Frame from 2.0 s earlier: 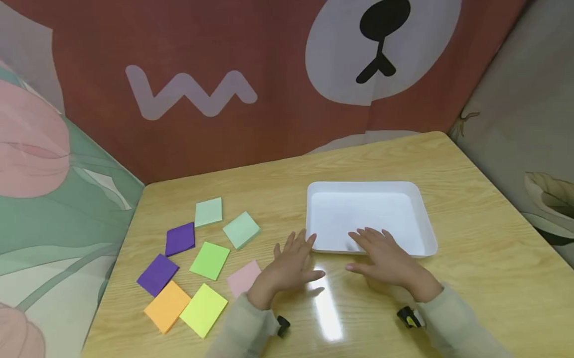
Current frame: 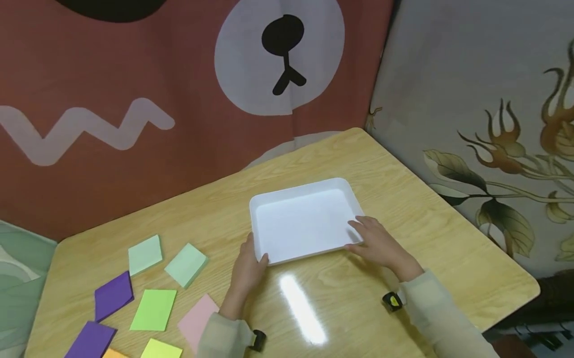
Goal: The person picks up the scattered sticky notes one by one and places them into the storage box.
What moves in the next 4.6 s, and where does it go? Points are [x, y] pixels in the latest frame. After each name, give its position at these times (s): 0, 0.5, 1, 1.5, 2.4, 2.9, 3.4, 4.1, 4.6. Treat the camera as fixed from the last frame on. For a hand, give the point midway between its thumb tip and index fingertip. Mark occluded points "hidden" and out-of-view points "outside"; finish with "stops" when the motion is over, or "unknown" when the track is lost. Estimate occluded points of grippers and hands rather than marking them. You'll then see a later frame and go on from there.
white rectangular plastic tray: [307, 221] [307, 220] [306, 221] [306, 215] [299, 225] [294, 231] [290, 235] [285, 239] [280, 243]
left hand: [260, 244] [261, 243] [260, 243] [258, 234] [250, 247] [245, 255] [241, 262] [235, 268] [231, 275]
right hand: [350, 235] [355, 227] [357, 222] [358, 216] [351, 223] [346, 227] [343, 231] [336, 233] [333, 234]

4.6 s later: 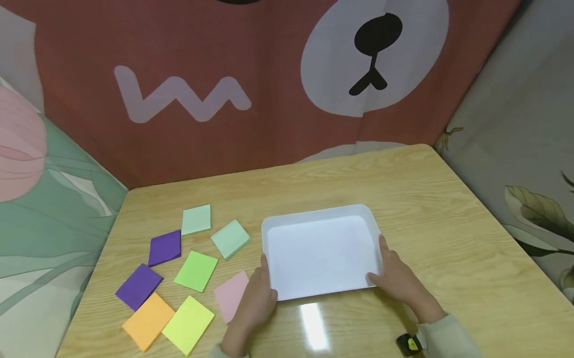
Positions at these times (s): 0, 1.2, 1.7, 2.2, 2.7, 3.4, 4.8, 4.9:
white rectangular plastic tray: [322, 253] [314, 262] stops
left hand: [268, 273] [259, 286] [258, 287] [259, 285] [258, 287] [244, 303] stops

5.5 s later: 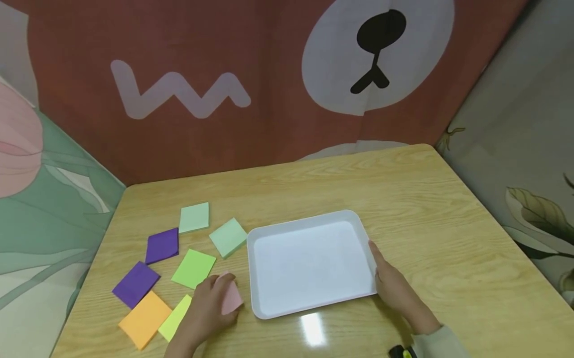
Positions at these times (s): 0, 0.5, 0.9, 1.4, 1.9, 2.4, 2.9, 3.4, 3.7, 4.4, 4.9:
pink sticky note pad: [225, 296] [230, 285] [243, 279] [265, 269] [274, 271] [275, 270] [276, 268] [276, 268] [275, 266] [274, 262] [273, 257]
left hand: [239, 293] [245, 283] [256, 280] [279, 272] [287, 275] [289, 272] [290, 274] [290, 271] [291, 269] [290, 265] [286, 262]

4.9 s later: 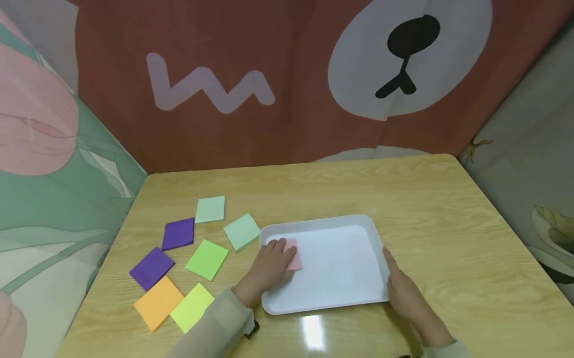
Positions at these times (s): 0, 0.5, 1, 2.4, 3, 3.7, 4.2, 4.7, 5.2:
left hand: [297, 261] [296, 262] [280, 250] [254, 233] [253, 233] [255, 233] stops

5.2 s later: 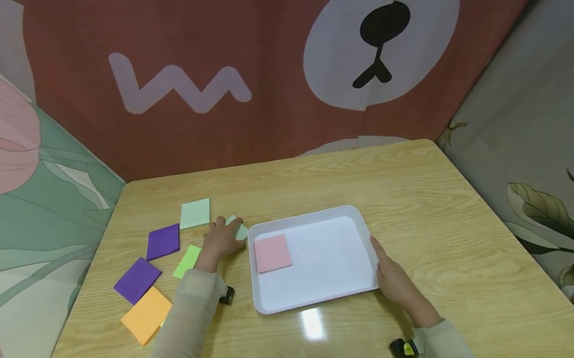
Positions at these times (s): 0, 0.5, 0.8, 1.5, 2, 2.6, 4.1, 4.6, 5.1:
mint green sticky note pad: [231, 231] [230, 231] [226, 227] [251, 233] [256, 237] [259, 238] [268, 238] stops
left hand: [246, 231] [240, 231] [235, 227] [262, 235] [268, 239] [271, 239] [281, 243] stops

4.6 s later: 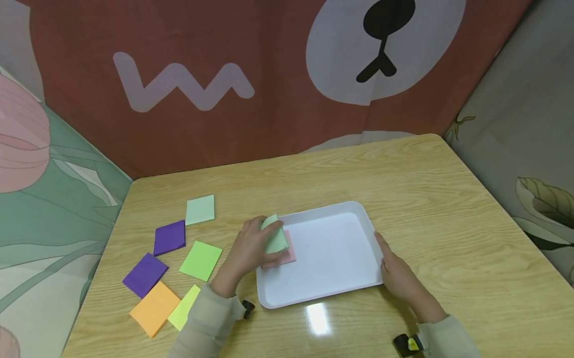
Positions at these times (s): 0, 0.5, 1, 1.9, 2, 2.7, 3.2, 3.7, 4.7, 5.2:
left hand: [285, 240] [288, 240] [288, 240] [291, 243] [292, 245] stops

